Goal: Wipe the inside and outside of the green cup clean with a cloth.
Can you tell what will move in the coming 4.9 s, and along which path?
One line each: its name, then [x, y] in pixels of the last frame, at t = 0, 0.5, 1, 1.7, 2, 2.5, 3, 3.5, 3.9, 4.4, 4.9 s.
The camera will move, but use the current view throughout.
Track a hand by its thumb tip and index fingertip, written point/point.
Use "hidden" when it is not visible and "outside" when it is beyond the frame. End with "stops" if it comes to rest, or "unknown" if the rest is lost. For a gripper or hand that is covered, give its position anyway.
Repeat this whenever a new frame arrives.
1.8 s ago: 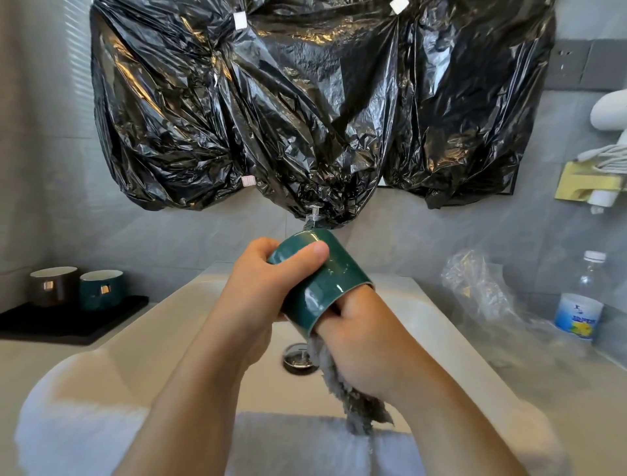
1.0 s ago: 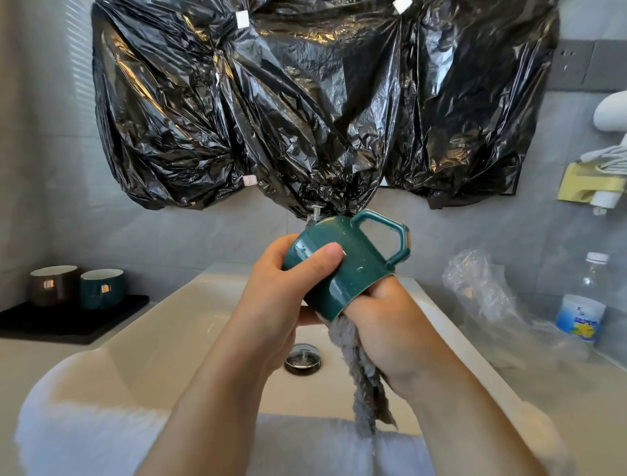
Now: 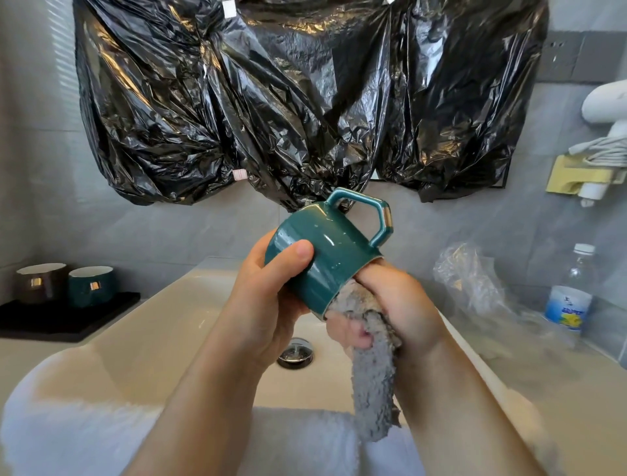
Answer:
green mug with angular handle: [324, 257] [302, 249] [324, 262] [323, 288] [320, 272] [310, 260] [319, 256] [320, 249] [323, 263] [335, 255] [332, 257]
gray cleaning cloth: [371, 359] [332, 366] [378, 308] [390, 284] [375, 291] [325, 287] [338, 311] [343, 308] [354, 298] [358, 286] [352, 293]
left hand: [311, 250]/[325, 231] [289, 235]/[301, 228] [326, 266]/[307, 229] [283, 225]/[301, 246] [285, 227]/[290, 254] [296, 231]/[320, 233] [321, 234]/[336, 236] [317, 240]/[338, 239] [311, 241]/[306, 263] [314, 233]/[320, 256] [314, 236]/[317, 254]
right hand: [314, 275]/[294, 262] [305, 283]/[282, 275] [365, 234]/[352, 233] [380, 229]/[366, 227] [350, 243]/[351, 237] [344, 245]/[334, 220] [325, 252]/[335, 259] [327, 264]/[361, 250] [372, 237]/[382, 228] [375, 226]/[393, 211] [370, 235]/[366, 212]

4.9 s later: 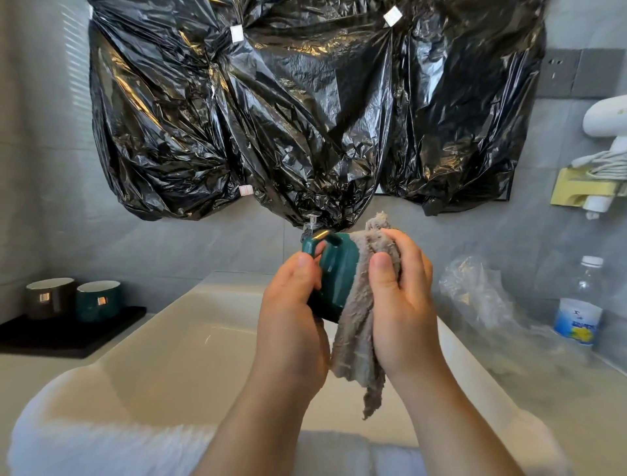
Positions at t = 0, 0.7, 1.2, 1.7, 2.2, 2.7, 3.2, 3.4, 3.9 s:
green mug with angular handle: [340, 276] [335, 277] [343, 278] [332, 279] [348, 272] [325, 273] [349, 288] [346, 289] [326, 287]
gray cleaning cloth: [361, 312] [359, 314] [375, 312] [360, 321] [370, 310] [347, 306] [386, 308] [378, 309] [353, 315]
left hand: [322, 255]/[325, 273] [291, 247]/[331, 256] [302, 245]/[310, 261] [333, 259]/[327, 270] [313, 239]/[340, 276] [328, 249]/[360, 259] [325, 253]/[358, 277] [352, 266]/[363, 276] [323, 262]/[356, 267]
right hand: [378, 254]/[373, 231] [370, 254]/[369, 234] [384, 252]/[380, 228] [355, 258]/[358, 240] [399, 245]/[398, 236] [363, 256]/[361, 214] [399, 241]/[381, 230] [397, 246]/[386, 226] [362, 249]/[353, 220]

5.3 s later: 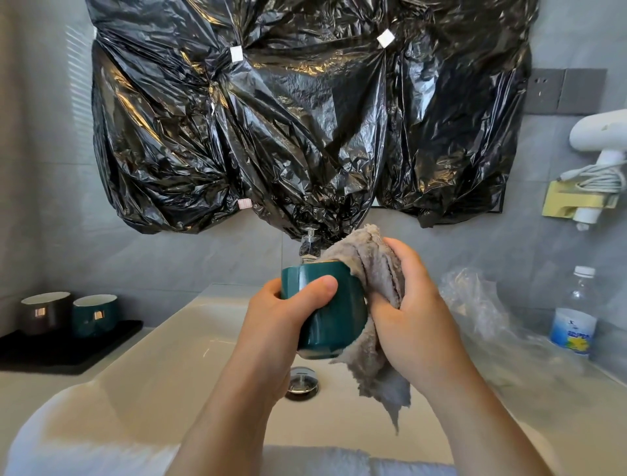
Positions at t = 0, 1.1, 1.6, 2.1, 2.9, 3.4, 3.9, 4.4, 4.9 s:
green mug with angular handle: [324, 308] [327, 305] [325, 305] [311, 295] [324, 298] [327, 288] [318, 286] [337, 293] [331, 289]
gray cleaning cloth: [374, 319] [388, 348] [379, 357] [356, 340] [370, 341] [360, 339] [356, 329] [381, 354] [364, 343]
left hand: [339, 295]/[329, 282] [332, 290]/[332, 278] [328, 287]/[337, 280] [316, 272]/[319, 268] [336, 282]/[325, 270] [330, 278]/[332, 267] [327, 282]/[330, 272] [336, 290]/[342, 273] [335, 287]/[336, 280]
right hand: [369, 283]/[370, 238] [396, 255]/[387, 285] [384, 262]/[386, 305] [374, 265]/[350, 267] [371, 258]/[374, 267] [387, 258]/[372, 246] [356, 270]/[345, 245] [384, 251]/[359, 246] [375, 256]/[373, 256]

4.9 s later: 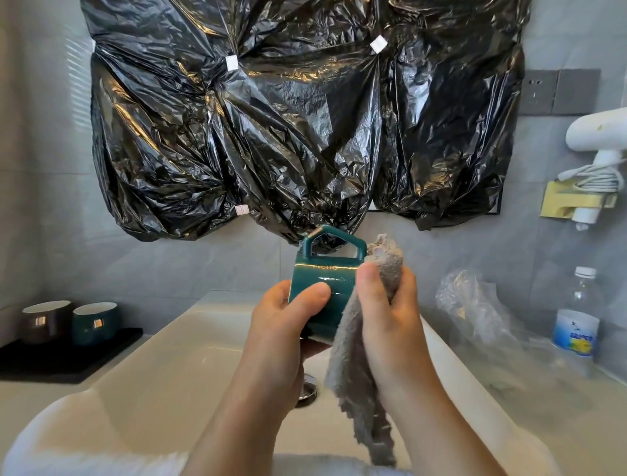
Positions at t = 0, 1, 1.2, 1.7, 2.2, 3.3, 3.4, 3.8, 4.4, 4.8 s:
green mug with angular handle: [324, 294] [317, 293] [317, 289] [339, 285] [325, 299] [325, 304] [327, 305] [315, 305] [327, 291] [332, 301]
gray cleaning cloth: [358, 348] [353, 351] [338, 336] [373, 322] [354, 341] [353, 343] [359, 338] [347, 339] [351, 340] [377, 355]
left hand: [327, 292]/[330, 285] [321, 285]/[335, 278] [323, 289]/[324, 277] [325, 288]/[344, 274] [309, 269]/[326, 281] [344, 292]/[334, 267] [339, 294]/[330, 265] [317, 280]/[340, 286] [315, 269]/[325, 250] [301, 277]/[337, 263]
right hand: [367, 260]/[366, 260] [368, 261]/[354, 244] [357, 272]/[354, 239] [393, 271]/[388, 240] [367, 267]/[355, 253] [359, 272]/[367, 261] [374, 265]/[374, 262] [358, 268]/[364, 258] [359, 275]/[362, 244] [380, 260]/[359, 261]

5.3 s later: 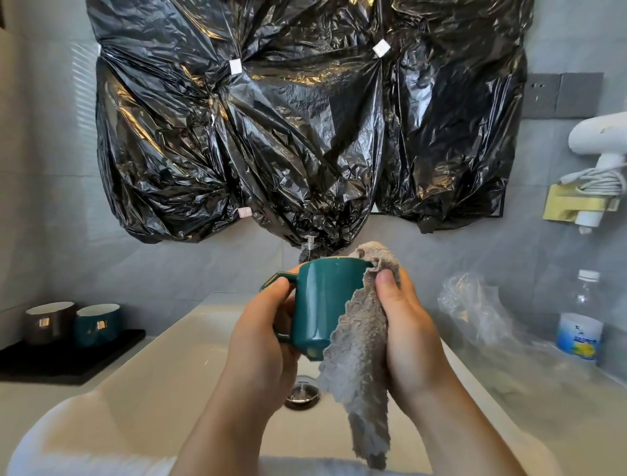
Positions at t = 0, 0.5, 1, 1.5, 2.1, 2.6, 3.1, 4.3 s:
green mug with angular handle: [329, 306] [322, 312] [322, 314] [311, 307] [320, 308] [307, 303] [307, 298] [279, 284]
gray cleaning cloth: [361, 351] [355, 340] [350, 350] [332, 349] [351, 347] [339, 349] [351, 338] [315, 350]
left hand: [296, 274]/[328, 285] [296, 257]/[341, 287] [330, 284]/[339, 296] [318, 285]/[325, 295] [337, 302]/[334, 285] [316, 291]/[314, 277] [305, 278]/[313, 272] [275, 271]/[288, 261]
right hand: [372, 269]/[353, 263] [366, 272]/[357, 257] [359, 279]/[346, 260] [346, 283]/[335, 257] [362, 282]/[342, 257] [350, 274]/[332, 278] [358, 279]/[347, 250] [324, 301]/[308, 278]

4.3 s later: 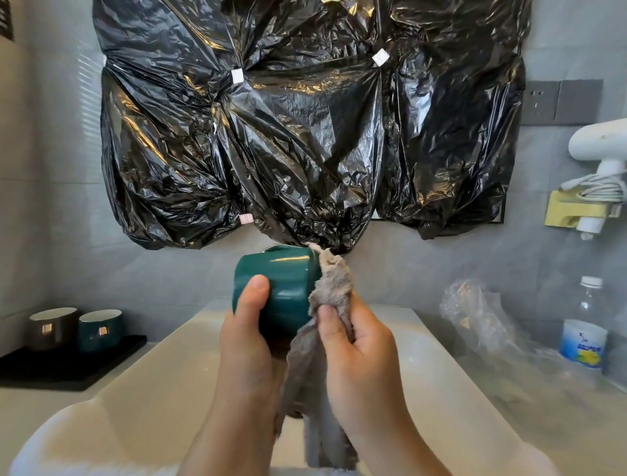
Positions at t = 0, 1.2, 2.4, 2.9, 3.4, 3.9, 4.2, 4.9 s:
green mug with angular handle: [278, 292] [309, 296] [284, 301] [308, 306] [316, 311] [332, 308] [319, 306] [305, 298]
gray cleaning cloth: [313, 358] [337, 356] [312, 356] [346, 361] [353, 362] [365, 386] [360, 382] [356, 363]
left hand: [274, 278]/[288, 268] [310, 297]/[319, 280] [277, 281]/[314, 285] [302, 292]/[313, 282] [314, 301]/[322, 291] [330, 310]/[332, 285] [331, 310]/[310, 279] [326, 296]/[310, 281]
right hand: [323, 309]/[308, 286] [353, 283]/[336, 286] [321, 310]/[310, 297] [353, 287]/[339, 291] [359, 284]/[338, 302] [382, 290]/[329, 289] [369, 291]/[331, 299] [350, 325]/[316, 296]

